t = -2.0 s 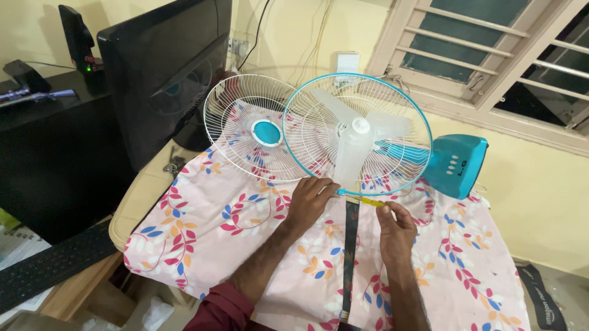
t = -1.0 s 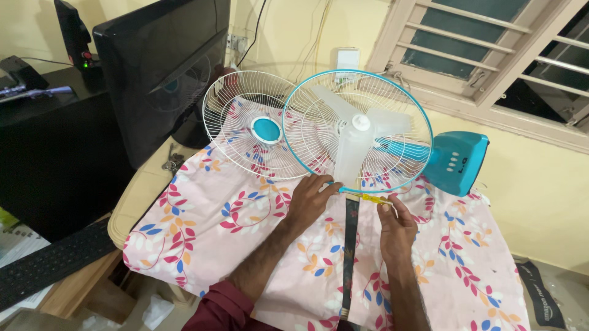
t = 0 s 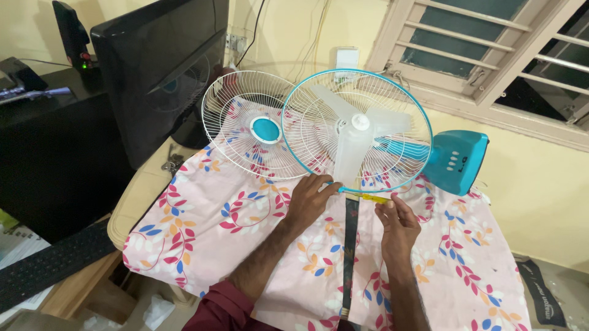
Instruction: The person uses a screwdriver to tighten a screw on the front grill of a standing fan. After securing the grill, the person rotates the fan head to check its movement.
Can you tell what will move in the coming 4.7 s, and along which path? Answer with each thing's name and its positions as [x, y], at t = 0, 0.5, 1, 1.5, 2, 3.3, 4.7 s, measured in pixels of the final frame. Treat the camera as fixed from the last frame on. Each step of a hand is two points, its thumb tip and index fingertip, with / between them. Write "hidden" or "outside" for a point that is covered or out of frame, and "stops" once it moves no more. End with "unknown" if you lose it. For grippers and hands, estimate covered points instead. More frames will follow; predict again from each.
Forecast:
right hand: [391, 205]/[392, 195] [390, 205]/[389, 196] [387, 207]/[391, 198] [383, 208]/[387, 198] [383, 208]/[388, 198] [386, 204]/[380, 205] [381, 212]/[385, 201]

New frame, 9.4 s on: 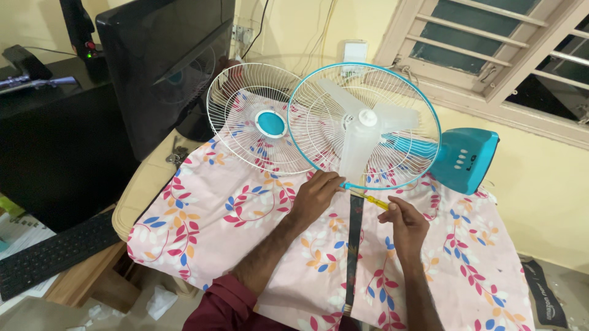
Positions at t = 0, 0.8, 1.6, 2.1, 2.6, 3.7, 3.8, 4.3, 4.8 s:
right hand: [393, 205]/[390, 199] [393, 205]/[386, 203] [392, 204]/[391, 198] [395, 203]/[387, 203] [401, 202]/[383, 209] [387, 206]/[386, 197] stops

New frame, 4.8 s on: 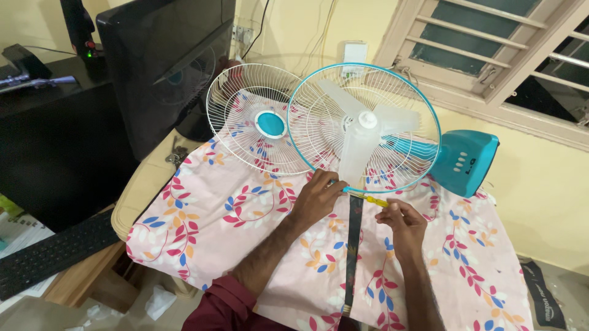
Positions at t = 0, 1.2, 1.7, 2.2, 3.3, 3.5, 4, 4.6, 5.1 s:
yellow screwdriver: [374, 200] [376, 200] [375, 199] [375, 199] [376, 199] [376, 199] [375, 200] [381, 205] [392, 233]

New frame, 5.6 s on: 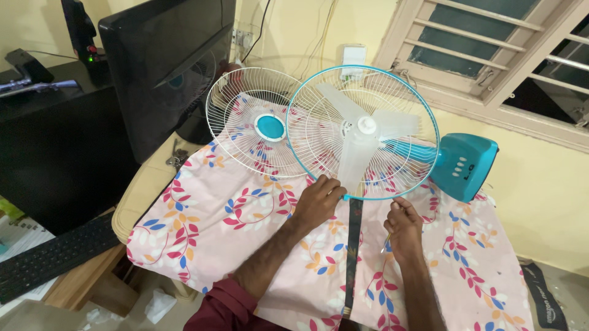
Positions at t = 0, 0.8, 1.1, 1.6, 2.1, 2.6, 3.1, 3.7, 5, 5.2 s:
yellow screwdriver: [388, 238] [399, 217] [386, 205] [379, 203] stops
right hand: [395, 207]/[396, 200] [419, 209]/[424, 202] [403, 212]/[405, 203] [389, 212]/[393, 202] [385, 211]/[390, 202] [385, 211]/[390, 203] [389, 209]/[394, 203] [391, 207]/[393, 198] [396, 204]/[386, 199] [392, 206]/[394, 196]

